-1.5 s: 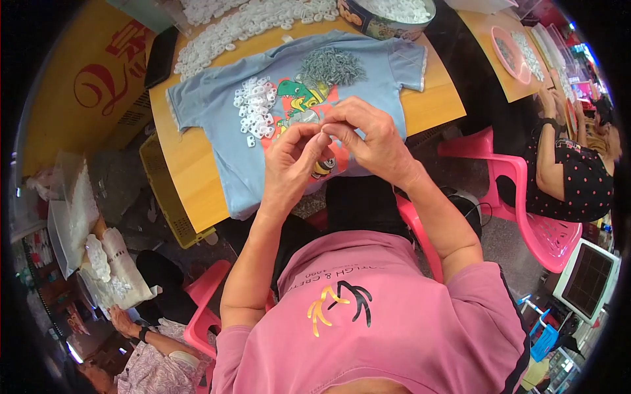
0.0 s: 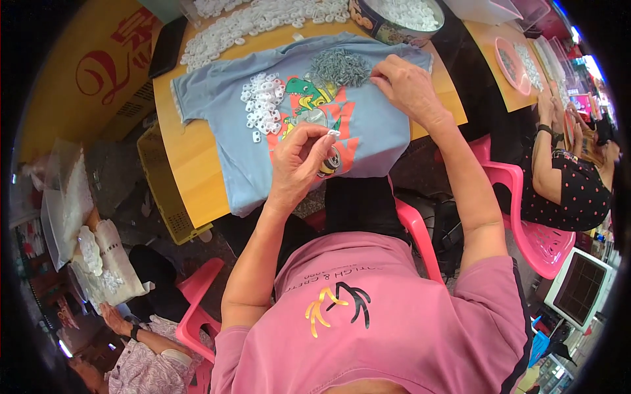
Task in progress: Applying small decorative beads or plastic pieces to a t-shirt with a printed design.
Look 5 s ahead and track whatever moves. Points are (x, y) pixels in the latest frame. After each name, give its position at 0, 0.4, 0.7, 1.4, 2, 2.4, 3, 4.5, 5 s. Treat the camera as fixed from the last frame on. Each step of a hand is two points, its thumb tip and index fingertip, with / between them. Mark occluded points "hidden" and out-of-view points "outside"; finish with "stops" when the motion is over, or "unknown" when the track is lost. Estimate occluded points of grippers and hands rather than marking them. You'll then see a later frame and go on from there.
small white plastic piece: (333, 133) (332, 131) (324, 126) (320, 124) (322, 126) (319, 125) stops
left hand: (330, 139)/(329, 138) (328, 137)/(329, 135) (319, 132)/(322, 128) (318, 129)/(319, 128) stops
right hand: (377, 78)/(379, 74) (379, 77)/(382, 73) (378, 78)/(375, 77) (331, 115)/(321, 116) (329, 116)/(326, 119) (329, 121)/(326, 118) (329, 118)/(324, 114) (294, 63)/(293, 61) (241, 42)/(247, 36)

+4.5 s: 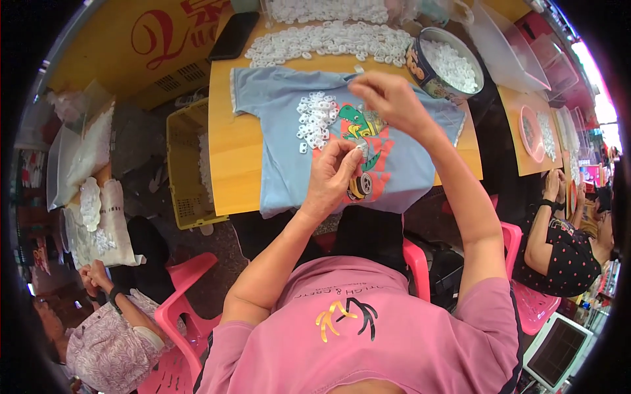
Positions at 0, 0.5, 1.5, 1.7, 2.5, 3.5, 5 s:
small white plastic piece: hidden hidden (365, 131) (366, 133) (363, 135) (368, 138) (372, 145)
right hand: (357, 92)/(354, 90) (306, 56)/(312, 52) (373, 134)/(364, 128) (373, 138)/(369, 130) (370, 140)/(365, 129) (375, 147)/(374, 136) (380, 140)/(370, 133)

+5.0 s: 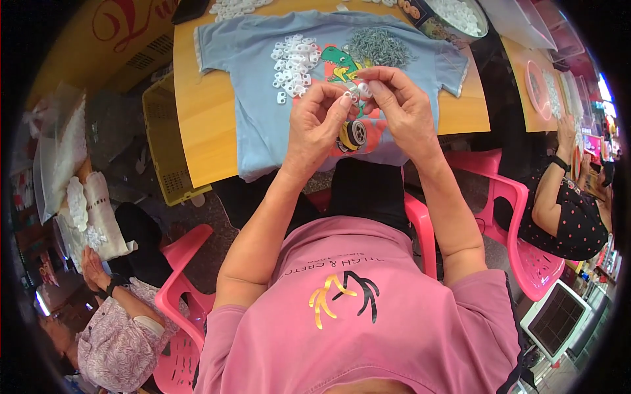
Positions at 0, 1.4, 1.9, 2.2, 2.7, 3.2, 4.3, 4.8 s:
small white plastic piece: (363, 89) (352, 85) (354, 82) (353, 81) (352, 82) (353, 80) (341, 85) (355, 86)
left hand: (348, 98)/(348, 96) (345, 96)/(346, 94) (347, 99)/(346, 96) (345, 97)/(345, 96) (344, 97)/(345, 95) (347, 97)/(347, 98) (340, 94)/(341, 94) (346, 94)/(357, 69)
right hand: (372, 83)/(360, 75) (362, 87)/(358, 74) (364, 89)/(362, 78) (363, 89)/(360, 77) (362, 89)/(359, 77) (363, 88)/(360, 77) (351, 90)/(348, 80) (370, 90)/(372, 58)

